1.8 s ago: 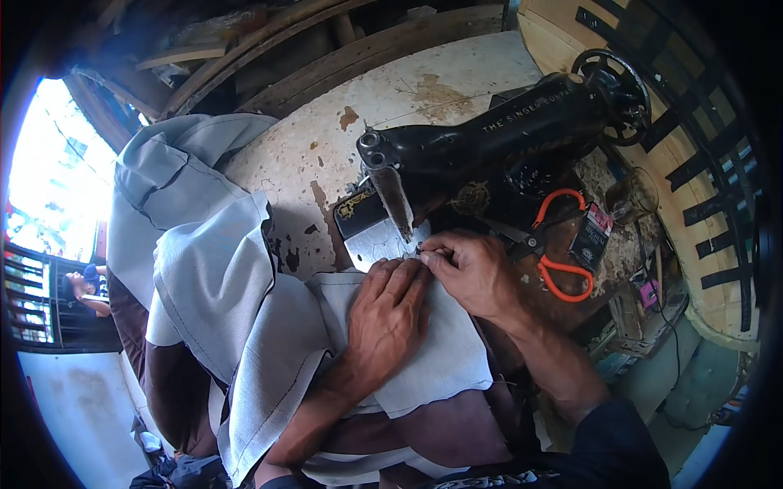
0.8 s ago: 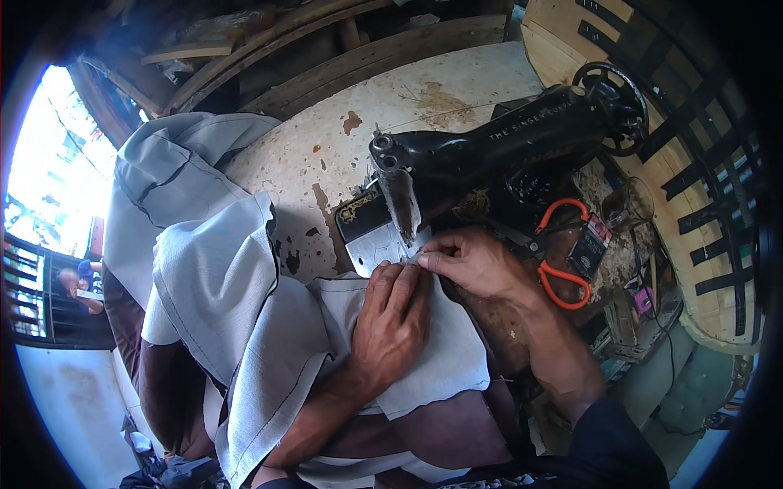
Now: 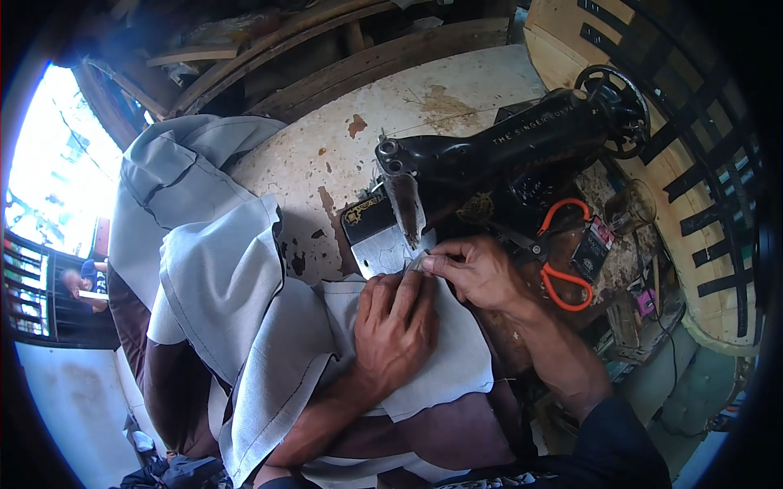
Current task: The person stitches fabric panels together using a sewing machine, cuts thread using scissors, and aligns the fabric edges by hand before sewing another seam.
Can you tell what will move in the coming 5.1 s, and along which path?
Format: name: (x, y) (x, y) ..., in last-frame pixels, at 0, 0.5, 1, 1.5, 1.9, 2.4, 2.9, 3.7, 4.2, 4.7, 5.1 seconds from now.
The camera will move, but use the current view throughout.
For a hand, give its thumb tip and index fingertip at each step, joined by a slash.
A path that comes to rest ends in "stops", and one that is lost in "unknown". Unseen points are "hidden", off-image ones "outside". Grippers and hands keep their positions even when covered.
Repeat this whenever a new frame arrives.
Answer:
grey and maroon fabric cover: (279, 315) (277, 312) (278, 304) (278, 292) (278, 293) (281, 298) (280, 314) stops
orange-handled scissors: (551, 253) (551, 253) (551, 253) (551, 253) (551, 253) (551, 253) (551, 253) (551, 253) (530, 280) (500, 463) (540, 325)
left hand: (424, 312)/(427, 274) (419, 305)/(422, 270) (422, 306)/(424, 275) (416, 284)/(424, 262) (420, 280)/(423, 255) (408, 261)/(401, 243) (422, 295)/(419, 298) (450, 422)/(464, 417) (462, 455)/(472, 456) (482, 446)/(480, 444) outside
right hand: (423, 262)/(423, 263) (420, 254)/(418, 247) (433, 252)/(436, 249) (431, 239)/(429, 225) (431, 196)/(422, 184) (473, 252)/(474, 239) (491, 297)/(479, 292) (547, 340)/(533, 317) (555, 310)/(552, 270) (517, 479)/(464, 467) (550, 335)/(571, 304)

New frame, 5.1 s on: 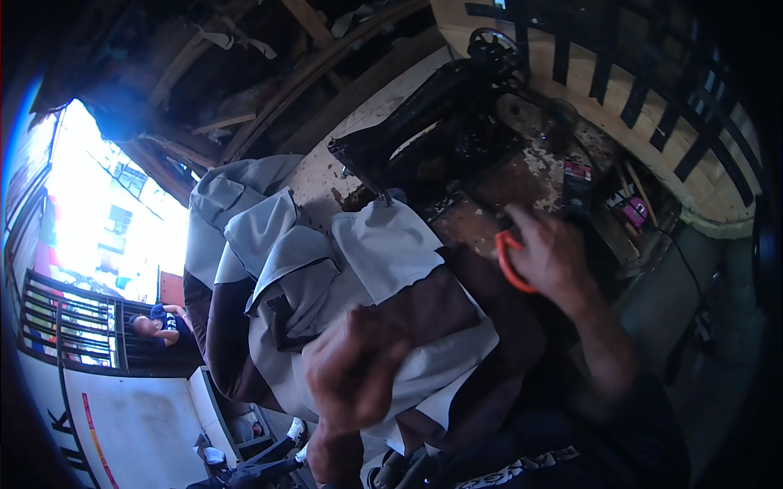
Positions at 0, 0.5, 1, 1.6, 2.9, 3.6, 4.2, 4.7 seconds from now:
orange-handled scissors: (508, 247) (516, 210) (526, 202) stops
left hand: (394, 341)/(395, 339) (367, 279)/(369, 283) (382, 217)/(380, 212) (387, 213)/(386, 207) (390, 219)/(385, 208) (398, 236)/(393, 216) (408, 236)/(402, 214) (404, 236)/(397, 214)
right hand: (505, 246)/(512, 215) (485, 225)/(483, 197) (454, 239)/(451, 222) (457, 235)/(457, 221) (446, 151)/(443, 154) (396, 181)/(381, 167) (397, 173)/(385, 159) (392, 166)/(381, 161)

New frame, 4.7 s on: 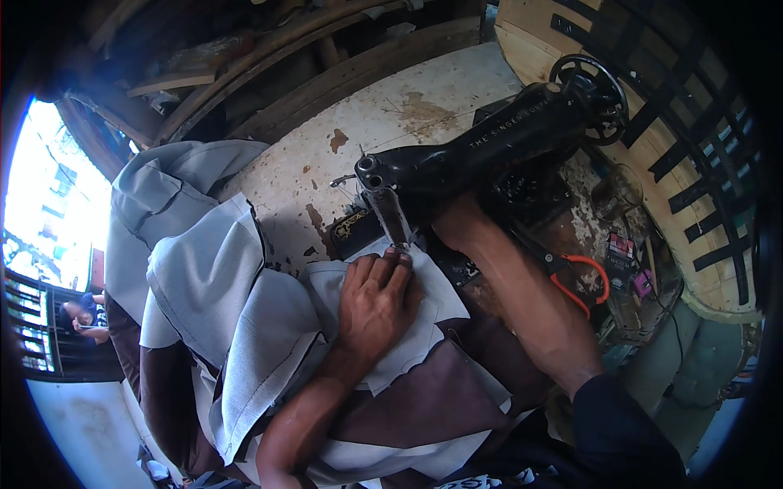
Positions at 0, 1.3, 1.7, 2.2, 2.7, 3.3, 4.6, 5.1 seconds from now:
grey and maroon fabric cover: (281, 318) (279, 316) (279, 314) (282, 316) (280, 318) (278, 316) (318, 363) (292, 354)
left hand: (409, 286)/(404, 257) (408, 288)/(408, 258) (410, 290)/(411, 260) (407, 292)/(407, 264) (406, 291)/(408, 262) (402, 296)/(405, 263) (231, 432)/(181, 440) (177, 378)/(152, 371)
right hand: (408, 190)/(391, 178) (563, 49)/(559, 46) (549, 41)/(563, 49) (630, 112)/(611, 104) (398, 175)/(382, 176) (392, 201)/(376, 190) (476, 346)/(469, 320) (465, 381)/(460, 361)

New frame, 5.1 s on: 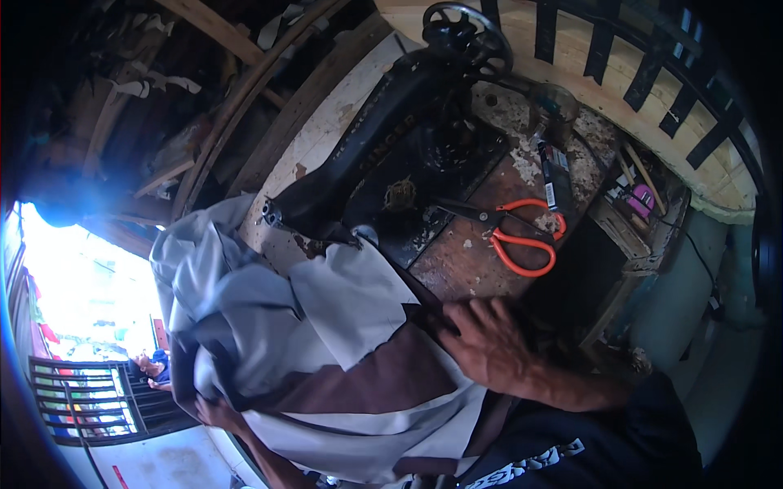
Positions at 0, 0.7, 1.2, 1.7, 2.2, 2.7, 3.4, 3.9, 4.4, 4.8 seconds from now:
grey and maroon fabric cover: (312, 348) (295, 332) (294, 329) (293, 328) (292, 331) (293, 329) (296, 329) (300, 326) (299, 313) (293, 307)
left hand: (237, 391)/(217, 391) (356, 358)/(359, 326) (369, 347)/(380, 325) (381, 342)/(348, 310) (378, 334)/(373, 292) (385, 325)/(383, 288) (397, 313)/(400, 285) (408, 314)/(399, 277) (405, 302)/(394, 272) (395, 292)/(388, 261)
right hand: (452, 346)/(444, 328) (441, 364)/(431, 343) (438, 367)/(426, 340) (444, 366)/(429, 340) (441, 371)/(425, 342) (439, 370)/(427, 341) (441, 369)/(429, 342) (445, 370)/(433, 343) (443, 355)/(429, 330) (437, 342)/(423, 316)

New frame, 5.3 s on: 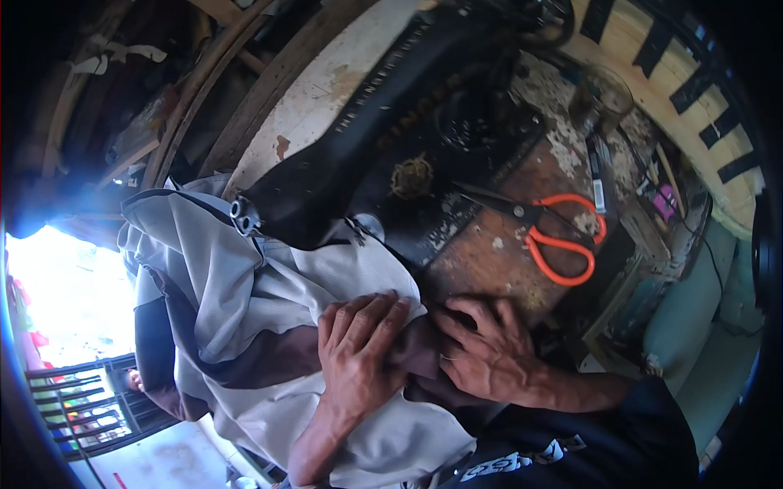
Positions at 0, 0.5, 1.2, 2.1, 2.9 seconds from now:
grey and maroon fabric cover: (288, 336) (303, 350) (298, 359) (292, 365) (293, 346)
left hand: (398, 350)/(401, 299) (399, 362)/(417, 308) (403, 347)/(403, 304) (401, 346)/(414, 296) (403, 340)/(412, 292)
right hand: (441, 363)/(436, 341) (449, 384)/(444, 358) (451, 379)/(442, 349) stops

